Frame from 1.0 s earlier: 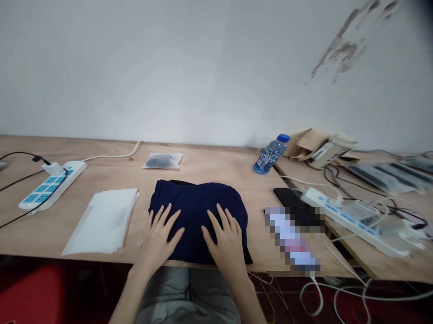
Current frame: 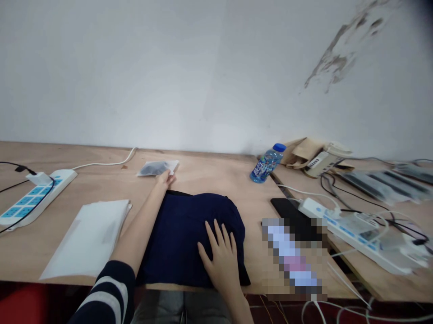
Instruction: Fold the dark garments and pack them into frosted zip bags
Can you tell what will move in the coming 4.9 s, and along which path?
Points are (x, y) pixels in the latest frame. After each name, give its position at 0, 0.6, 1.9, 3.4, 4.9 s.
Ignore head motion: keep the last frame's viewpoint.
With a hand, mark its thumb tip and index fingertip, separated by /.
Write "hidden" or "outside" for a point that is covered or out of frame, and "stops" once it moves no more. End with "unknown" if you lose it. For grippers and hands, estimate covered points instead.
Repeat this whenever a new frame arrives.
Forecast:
frosted zip bag: (158, 168) (177, 226) (195, 232) (170, 243) (87, 240)
navy garment: (155, 168) (173, 224) (194, 235) (174, 239) (183, 231)
left hand: (167, 161)/(168, 161) (191, 261)/(193, 261) (156, 214)/(160, 211) (152, 228)/(150, 214) (190, 242)/(182, 224)
right hand: (202, 243)/(207, 222) (218, 236)/(209, 227) (236, 229)/(228, 225) (181, 237)/(179, 233) (201, 248)/(196, 236)

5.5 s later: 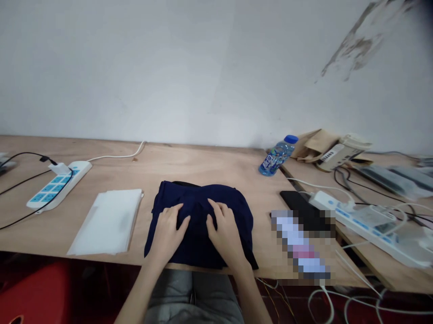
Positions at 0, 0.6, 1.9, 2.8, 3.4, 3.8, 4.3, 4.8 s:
navy garment: (197, 221) (196, 241) (197, 229) (197, 235) (194, 233) (201, 201) (199, 200) (196, 200)
left hand: (185, 216)/(186, 206) (180, 222)/(190, 217) (176, 190)/(171, 177) (149, 260)/(164, 242) (158, 199)/(162, 206) (170, 172)/(169, 174) (158, 205)/(168, 195) (161, 200)/(167, 197)
right hand: (212, 215)/(207, 199) (203, 291)/(189, 279) (219, 247)/(218, 242) (249, 262)/(235, 245) (239, 275)/(235, 261) (242, 199)/(240, 199) (230, 215)/(228, 203) (212, 213)/(204, 210)

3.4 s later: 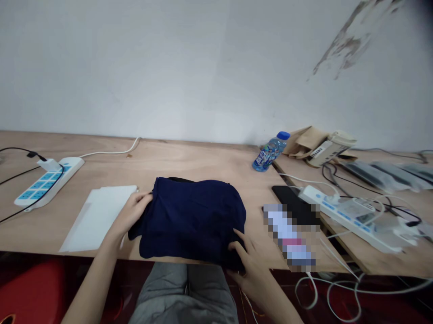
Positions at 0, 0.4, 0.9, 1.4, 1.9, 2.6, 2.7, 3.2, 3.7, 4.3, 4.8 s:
navy garment: (189, 227) (196, 196) (195, 195) (191, 195) (181, 214) (182, 229) (183, 230) (183, 231) (199, 248) (196, 199) (196, 201)
left hand: (153, 194)/(158, 201) (165, 167)/(165, 170) (154, 201)/(164, 190) (156, 195)/(162, 193) (141, 225)/(147, 221) (153, 198)/(155, 197) (152, 200)/(153, 201) (146, 204)/(147, 206) (133, 200)/(133, 202) (177, 186)/(171, 174) (188, 228)/(184, 200)
right hand: (232, 265)/(228, 252) (236, 193)/(234, 193) (224, 208)/(222, 198) (207, 207)/(199, 204) (203, 227)/(197, 229) (216, 198)/(210, 197) (220, 199)/(214, 198) (224, 209)/(223, 212) (266, 212)/(261, 212) (225, 181)/(224, 175) (215, 213)/(215, 198)

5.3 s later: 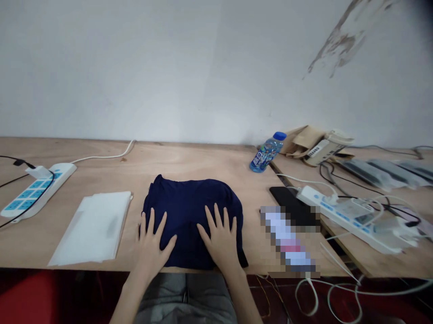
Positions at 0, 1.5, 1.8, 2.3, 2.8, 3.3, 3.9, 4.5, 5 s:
navy garment: (191, 206) (193, 196) (193, 194) (194, 196) (190, 196) (190, 196) (192, 197) (193, 221) (194, 218)
pile of dark garments: (191, 234) (190, 221) stops
left hand: (172, 234)/(166, 212) (173, 216)/(169, 201) (164, 219)/(170, 214) (166, 179)/(176, 170) (156, 169)/(163, 168) (154, 165)/(160, 165) (156, 172)/(156, 172) (137, 238)/(140, 235) (157, 200)/(161, 194)
right hand: (202, 224)/(207, 206) (219, 206)/(215, 202) (219, 208)/(215, 213) (218, 181)/(208, 174) (219, 175)/(213, 171) (216, 171)/(211, 170) (228, 174)/(225, 173) (233, 236)/(230, 230) (235, 206)/(231, 199)

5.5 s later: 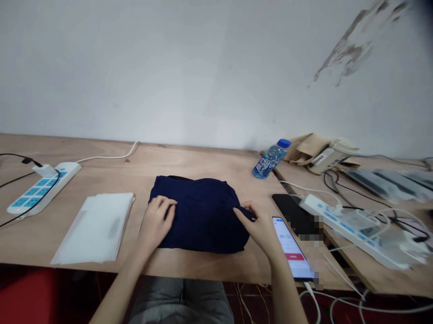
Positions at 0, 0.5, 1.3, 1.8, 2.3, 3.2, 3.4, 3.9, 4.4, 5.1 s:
navy garment: (198, 223) (192, 224) (193, 221) (203, 216) (168, 217) (180, 218) (180, 216) (182, 212) (187, 202) (187, 234)
right hand: (236, 208)/(239, 210) (226, 221)/(218, 215) (217, 232)/(219, 227) (212, 235)/(217, 219) (168, 245)/(159, 232) (198, 202)/(201, 205) (194, 201)/(203, 208) (190, 207)/(192, 198) (197, 194)/(193, 189) (195, 243)/(186, 232)

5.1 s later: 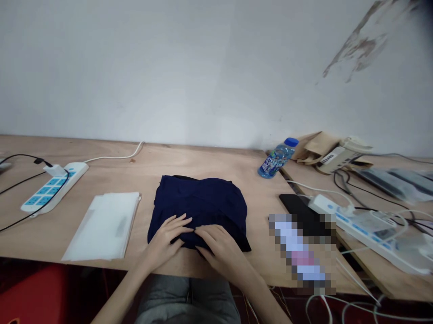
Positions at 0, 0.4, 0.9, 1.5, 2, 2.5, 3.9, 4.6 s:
frosted zip bag: (104, 225) (104, 225) (104, 225) (104, 225) (104, 225) (103, 224) (188, 205) (188, 209)
navy garment: (193, 234) (198, 231) (203, 214) (194, 215) (192, 214) (191, 220) (203, 231) (199, 222)
left hand: (181, 236)/(194, 230) (184, 230)/(191, 222) (184, 213)/(194, 207) (182, 217)/(189, 207) (127, 246)/(131, 237) (128, 231)/(123, 225) (183, 236)/(197, 207) (189, 240)/(201, 208)
right hand: (201, 243)/(192, 232) (217, 235)/(208, 228) (222, 212)/(214, 204) (204, 218)/(198, 207) (197, 218)/(196, 205) (201, 231)/(194, 218) (203, 220)/(200, 213) (199, 209)/(200, 200)

